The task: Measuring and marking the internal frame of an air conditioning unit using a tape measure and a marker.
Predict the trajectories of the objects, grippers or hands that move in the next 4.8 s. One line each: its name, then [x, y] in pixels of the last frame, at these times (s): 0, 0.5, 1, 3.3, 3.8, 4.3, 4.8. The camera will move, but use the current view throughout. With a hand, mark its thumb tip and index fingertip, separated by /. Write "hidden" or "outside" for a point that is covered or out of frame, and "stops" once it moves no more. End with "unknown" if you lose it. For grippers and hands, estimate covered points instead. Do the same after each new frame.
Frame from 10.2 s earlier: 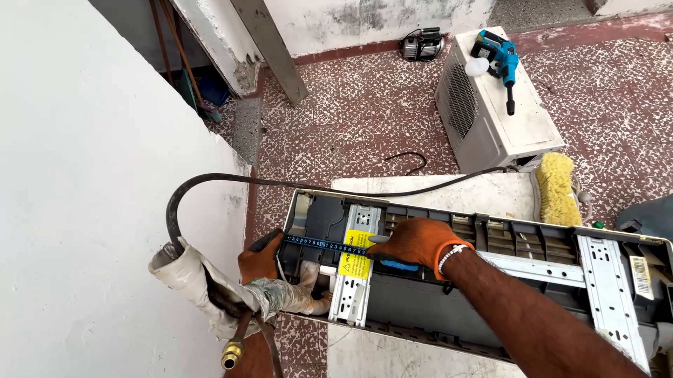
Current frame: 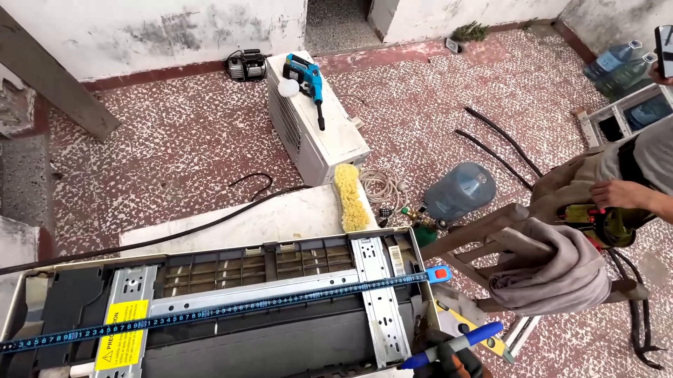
blue and grey marker: hidden hidden [468, 324] [454, 332] [454, 330] [470, 324] [361, 279]

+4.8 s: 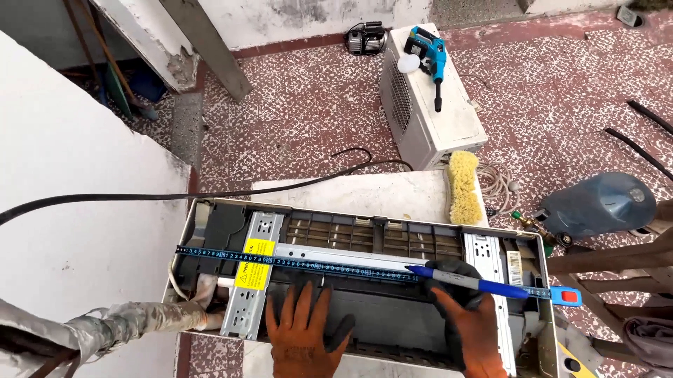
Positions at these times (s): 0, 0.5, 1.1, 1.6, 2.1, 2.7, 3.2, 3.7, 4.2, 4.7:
blue and grey marker: [466, 281] [375, 260] [348, 264] [354, 262] [360, 260] [357, 260] [363, 258] [365, 266] stops
left hand: [354, 327]/[329, 288] [330, 310]/[299, 263] [328, 316]/[293, 265] [326, 315]/[291, 265] [327, 310]/[295, 264] stops
right hand: [435, 287]/[456, 285] [350, 267]/[362, 252] [326, 270]/[335, 254] [330, 269]/[340, 256] [335, 265]/[346, 252] [331, 266]/[339, 259] [337, 266]/[347, 253] [338, 270]/[348, 261] [339, 267]/[349, 258] [337, 269]/[345, 264]

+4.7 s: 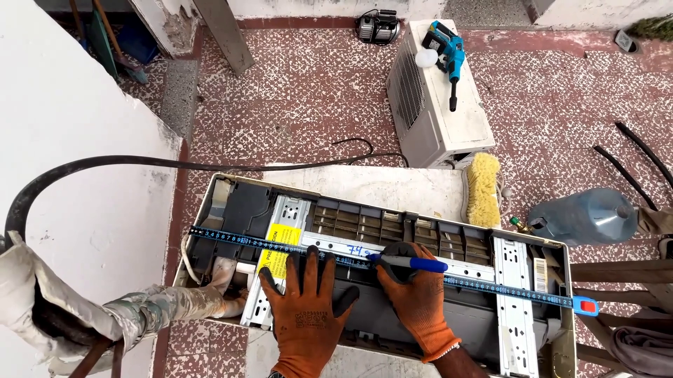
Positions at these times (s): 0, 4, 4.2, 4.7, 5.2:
blue tape measure: [586, 306] [606, 305] [613, 305] stops
blue and grey marker: [406, 261] hidden [540, 308] stops
left hand: [360, 305]/[332, 255] [212, 222]/[179, 212] [215, 223]/[186, 214] [204, 219]/[181, 216] [202, 220]/[181, 231]

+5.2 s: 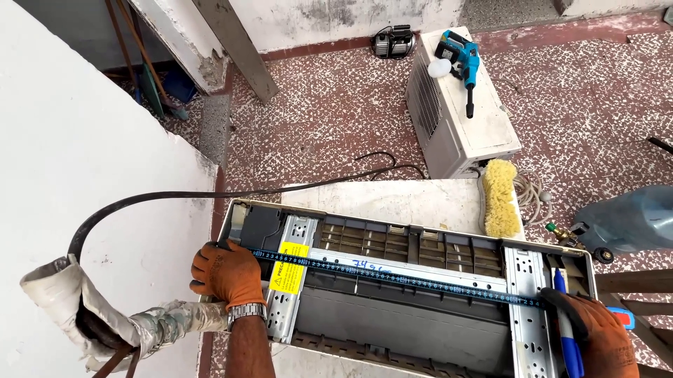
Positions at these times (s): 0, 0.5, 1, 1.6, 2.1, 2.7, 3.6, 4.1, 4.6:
left hand: [227, 241]/[210, 251] [227, 241]/[210, 250] [238, 232]/[209, 250] [232, 236]/[210, 250] stops
right hand: [553, 350]/[549, 292] [557, 321]/[556, 296] stops

